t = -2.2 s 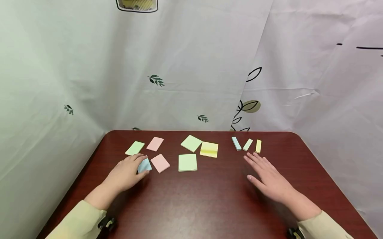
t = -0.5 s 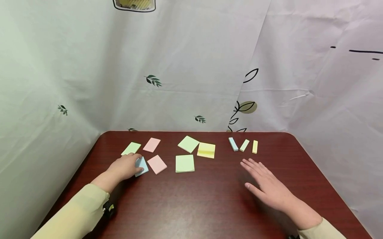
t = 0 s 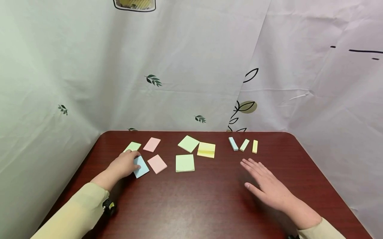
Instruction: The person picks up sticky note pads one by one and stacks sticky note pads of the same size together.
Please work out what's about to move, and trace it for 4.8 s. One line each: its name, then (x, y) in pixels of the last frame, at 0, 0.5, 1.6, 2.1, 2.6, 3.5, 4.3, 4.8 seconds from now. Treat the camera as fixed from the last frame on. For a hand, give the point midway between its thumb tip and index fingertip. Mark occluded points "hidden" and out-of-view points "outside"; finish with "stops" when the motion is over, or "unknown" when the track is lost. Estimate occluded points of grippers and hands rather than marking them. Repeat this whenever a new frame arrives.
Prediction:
blue rectangular sticky note pad: (140, 167) (139, 167) (154, 185) (156, 188) stops
left hand: (134, 163) (132, 160) (152, 178) (154, 183) (154, 183) (156, 195) stops

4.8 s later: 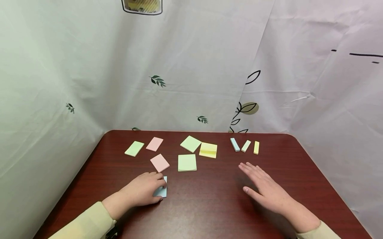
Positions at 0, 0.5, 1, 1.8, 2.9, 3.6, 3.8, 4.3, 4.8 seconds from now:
pink rectangular sticky note pad: (160, 163) (160, 163) (160, 163) (160, 163) (161, 162) (159, 162) (158, 161) (147, 160) (138, 174)
left hand: (158, 195) (161, 192) (155, 171) (153, 162) (154, 164) (152, 161) (149, 157) (141, 154) (134, 168)
right hand: (240, 179) (240, 180) (240, 180) (241, 179) (238, 180) (230, 179) unknown

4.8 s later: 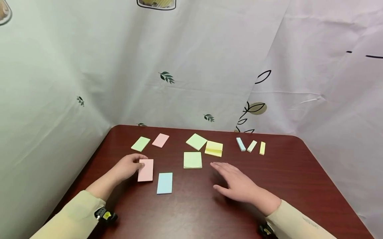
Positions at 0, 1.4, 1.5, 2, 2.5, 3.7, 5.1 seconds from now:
left hand: (141, 164) (141, 170) (141, 170) (141, 170) (142, 170) (144, 177) (145, 174)
right hand: (210, 177) (167, 184) (167, 184) (170, 183) stops

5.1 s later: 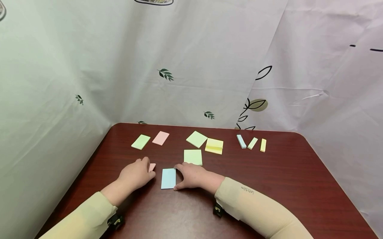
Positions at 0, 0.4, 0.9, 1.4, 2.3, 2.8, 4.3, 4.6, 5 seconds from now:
pink rectangular sticky note pad: (151, 168) (147, 169) (143, 171) (140, 172) (150, 180) (150, 179) (150, 174) (156, 174) (164, 177)
left hand: (144, 172) (140, 165) (137, 164) (139, 164) (151, 173) (145, 174) (144, 170) (150, 170) (159, 174)

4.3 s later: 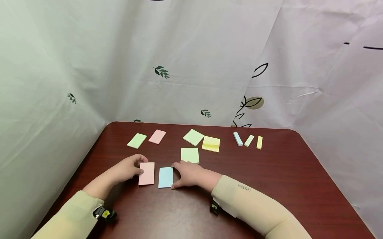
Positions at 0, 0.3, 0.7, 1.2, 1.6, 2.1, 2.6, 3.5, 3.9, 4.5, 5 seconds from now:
pink rectangular sticky note pad: (147, 173) (153, 173) (161, 176) (162, 176) (164, 176) stops
left hand: (141, 169) (147, 170) (156, 173) (158, 175) (159, 175) (161, 174) (161, 175) (162, 173) (163, 172) (162, 169) (157, 151)

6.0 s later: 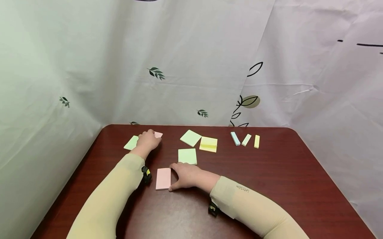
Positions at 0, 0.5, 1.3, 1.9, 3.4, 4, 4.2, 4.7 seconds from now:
pink rectangular sticky note pad: (157, 135) (156, 136) (154, 138) (148, 144) (142, 180) stops
left hand: (151, 137) (149, 136) (145, 133) (140, 139) (136, 177) (138, 178) stops

